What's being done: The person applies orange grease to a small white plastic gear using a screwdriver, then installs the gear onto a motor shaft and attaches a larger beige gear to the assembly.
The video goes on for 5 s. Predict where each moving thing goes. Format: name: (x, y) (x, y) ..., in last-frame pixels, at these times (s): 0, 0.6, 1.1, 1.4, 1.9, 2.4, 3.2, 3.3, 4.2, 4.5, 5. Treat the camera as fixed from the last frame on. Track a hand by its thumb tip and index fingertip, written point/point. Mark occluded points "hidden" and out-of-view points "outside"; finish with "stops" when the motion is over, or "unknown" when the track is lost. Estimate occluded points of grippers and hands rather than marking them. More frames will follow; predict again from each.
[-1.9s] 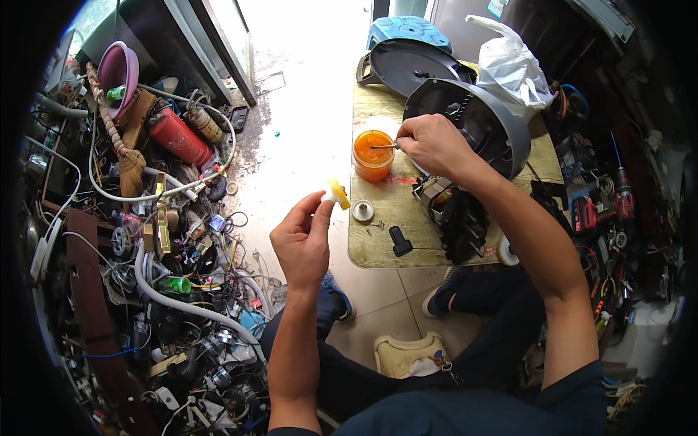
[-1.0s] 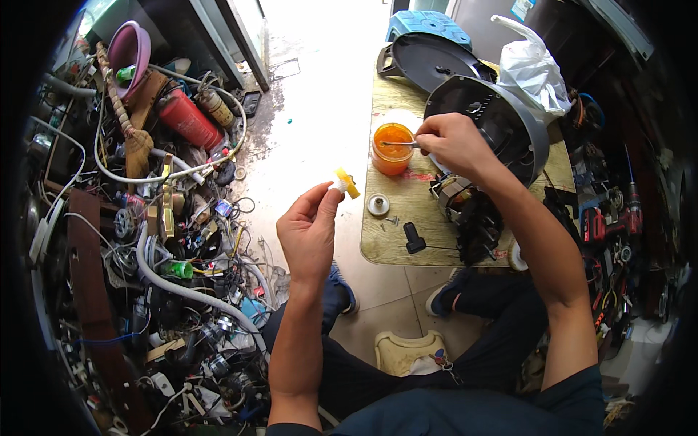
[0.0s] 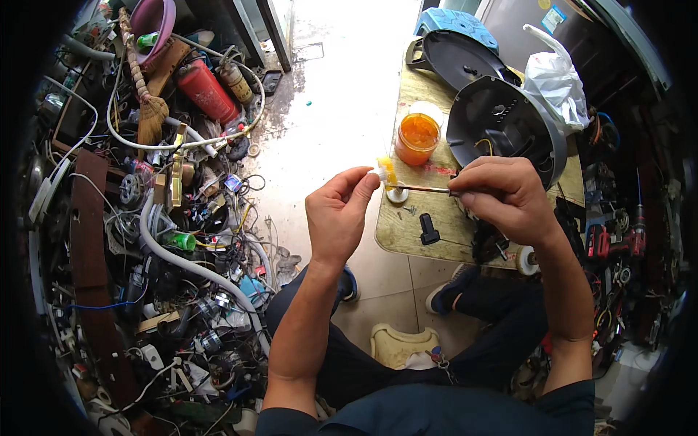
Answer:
small white plastic gear with yellow greased rim: (385, 173) (386, 178) (387, 182) (388, 185) (386, 187) (384, 188) (388, 192) (387, 191) (387, 187) (401, 199) (406, 205)
wooden-handled screwdriver: (452, 191) (450, 184) (453, 190) (450, 190) (453, 190) (450, 200) (449, 183) (450, 185) (508, 276) (498, 255) (472, 236)
left hand: (372, 178)/(370, 169) (369, 173)/(374, 181) (367, 172)/(375, 192) (368, 169)/(376, 197) (368, 168)/(377, 197) (367, 170)/(374, 195) (372, 172)/(376, 197) (372, 170)/(379, 198) (369, 174)/(388, 184) (390, 192)/(403, 204) (397, 197)/(405, 213)
right hand: (467, 195)/(455, 183) (470, 191)/(457, 179) (473, 198)/(461, 190) (469, 201)/(457, 189) (473, 203)/(460, 192) (469, 210)/(458, 201) (469, 198)/(459, 191) (470, 199)/(459, 192) (516, 289)/(516, 277) (503, 273)/(508, 259) (478, 253)/(480, 239)

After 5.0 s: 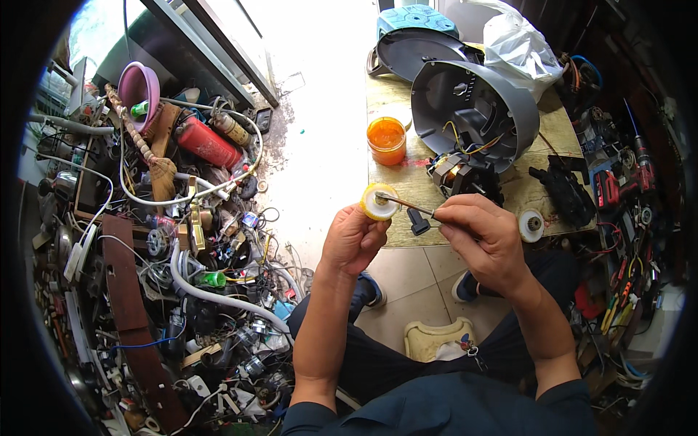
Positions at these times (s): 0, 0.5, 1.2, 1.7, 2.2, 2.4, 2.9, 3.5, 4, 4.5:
small white plastic gear with yellow greased rim: (380, 202) (385, 205) (484, 198) (483, 195) (484, 192) (480, 189) (481, 187) (476, 187) stops
wooden-handled screwdriver: (435, 215) (477, 243) (561, 268) (561, 270) (560, 271) (560, 270) (569, 262) (508, 208) (504, 200) (500, 203)
left hand: (369, 197)/(381, 209) (361, 193)/(379, 208) (478, 212)/(480, 201) (481, 209)/(481, 198) (486, 205)/(483, 197) (483, 202)/(477, 195) (482, 214)/(479, 191) (433, 202)/(425, 173) (449, 211)/(438, 169) (453, 210)/(446, 168)
right hand: (446, 229)/(442, 216) (491, 260)/(487, 244) (566, 276)/(566, 266) (567, 275)/(565, 263) (567, 276)/(565, 265) (568, 275)/(565, 264) (564, 271)/(564, 251) (481, 208)/(498, 198) (480, 197)/(493, 191) (479, 197)/(492, 193)

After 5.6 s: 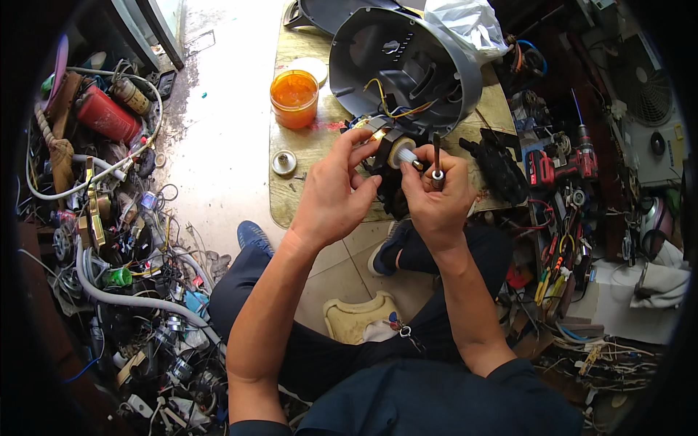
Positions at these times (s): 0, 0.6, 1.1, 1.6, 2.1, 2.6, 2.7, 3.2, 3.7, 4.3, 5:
wooden-handled screwdriver: (437, 174) (479, 210) (433, 239) (409, 233) (401, 223) (401, 224) (401, 224) (400, 227) (396, 225) (395, 223) (467, 190)
left hand: (373, 181)/(366, 136) (370, 182)/(363, 133) (366, 182)/(353, 138) (367, 179)/(351, 138) (366, 178)/(351, 137) (363, 176)/(348, 135) (361, 178)/(351, 134) (367, 177)/(353, 137) (368, 176)/(354, 138) (368, 178)/(354, 139) (373, 180)/(362, 142)
right hand: (404, 166)/(429, 166) (436, 208)/(463, 193) (422, 255)/(429, 238) (406, 247)/(398, 229) (399, 237)/(391, 220) (397, 238)/(388, 221) (398, 238)/(388, 221) (397, 237)/(387, 222) (394, 236)/(383, 221) (392, 236)/(382, 221) (477, 207)/(476, 185)

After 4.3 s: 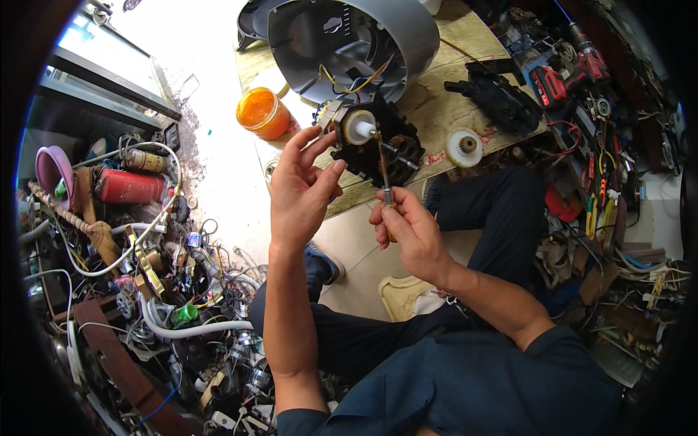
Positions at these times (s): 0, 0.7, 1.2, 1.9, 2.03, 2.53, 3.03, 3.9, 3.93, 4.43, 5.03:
wooden-handled screwdriver: (388, 195) (430, 141) (414, 129) (403, 138) (402, 148) (398, 145) (271, 85) (263, 103) (263, 105) (398, 90) (431, 125)
left hand: (341, 162)/(319, 130) (347, 162)/(326, 130) (348, 163)/(328, 131) (348, 164)/(329, 132) (348, 163)/(328, 130) (348, 162)/(327, 129) (327, 163)/(295, 132) (284, 123)/(224, 119) (284, 124)/(224, 119) (304, 158)/(285, 142) (351, 166)/(335, 142)
right hand: (387, 210)/(376, 197) (449, 156)/(437, 133) (436, 137)/(421, 123) (432, 150)/(411, 136) (434, 153)/(411, 140) (425, 151)/(407, 136) (276, 79)/(287, 75) (263, 96)/(270, 91) (264, 95)/(271, 91) (412, 96)/(405, 88) (446, 130)/(440, 120)

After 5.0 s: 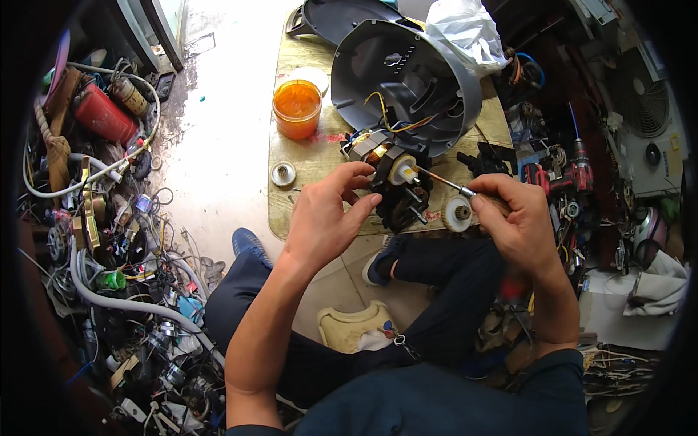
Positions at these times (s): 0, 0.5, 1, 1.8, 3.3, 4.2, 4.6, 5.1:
wooden-handled screwdriver: (467, 193) (460, 192) (454, 195) (446, 213) (452, 197) (429, 218) (429, 221) (409, 128)
left hand: (375, 199)/(366, 171) (377, 197)/(369, 169) (377, 196)/(368, 169) (377, 195)/(368, 169) (364, 202)/(356, 176) (346, 204)/(341, 179) (349, 204)/(344, 178) (336, 188)/(320, 161)
right hand: (479, 201)/(475, 191) (472, 203)/(467, 191) (468, 209)/(463, 194) (458, 230)/(444, 215) (462, 218)/(462, 198) (433, 241)/(433, 220) (434, 241)/(437, 220) (429, 133)/(424, 128)

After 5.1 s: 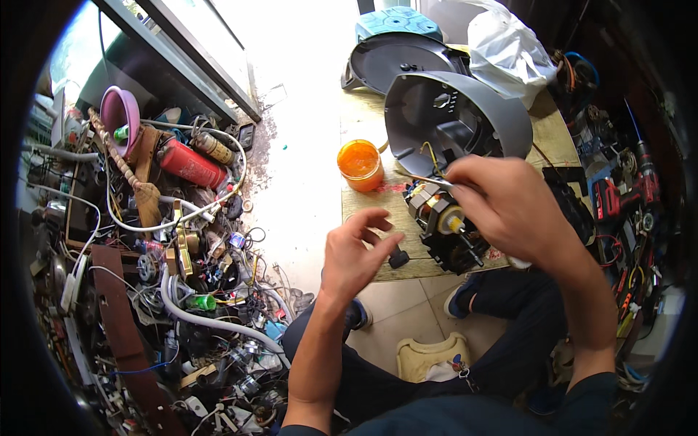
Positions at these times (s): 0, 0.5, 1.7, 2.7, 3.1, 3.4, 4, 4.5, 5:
wooden-handled screwdriver: (446, 184) (377, 155) (491, 281) (475, 271) (452, 278) (433, 282) (503, 262) (504, 255) (502, 253)
left hand: (399, 236)/(384, 213) (373, 194)/(325, 162) (383, 225)/(384, 217) (390, 238)/(391, 228) (398, 237)/(400, 226) (416, 235)/(418, 224) (430, 231)/(429, 219) stops
right hand: (463, 187)/(461, 181) (386, 149)/(393, 150) (497, 293)/(494, 275) (475, 286)/(479, 265) (448, 294)/(448, 275) (425, 296)/(433, 275) (509, 274)/(509, 260) (511, 264)/(510, 251) (517, 266)/(502, 258)

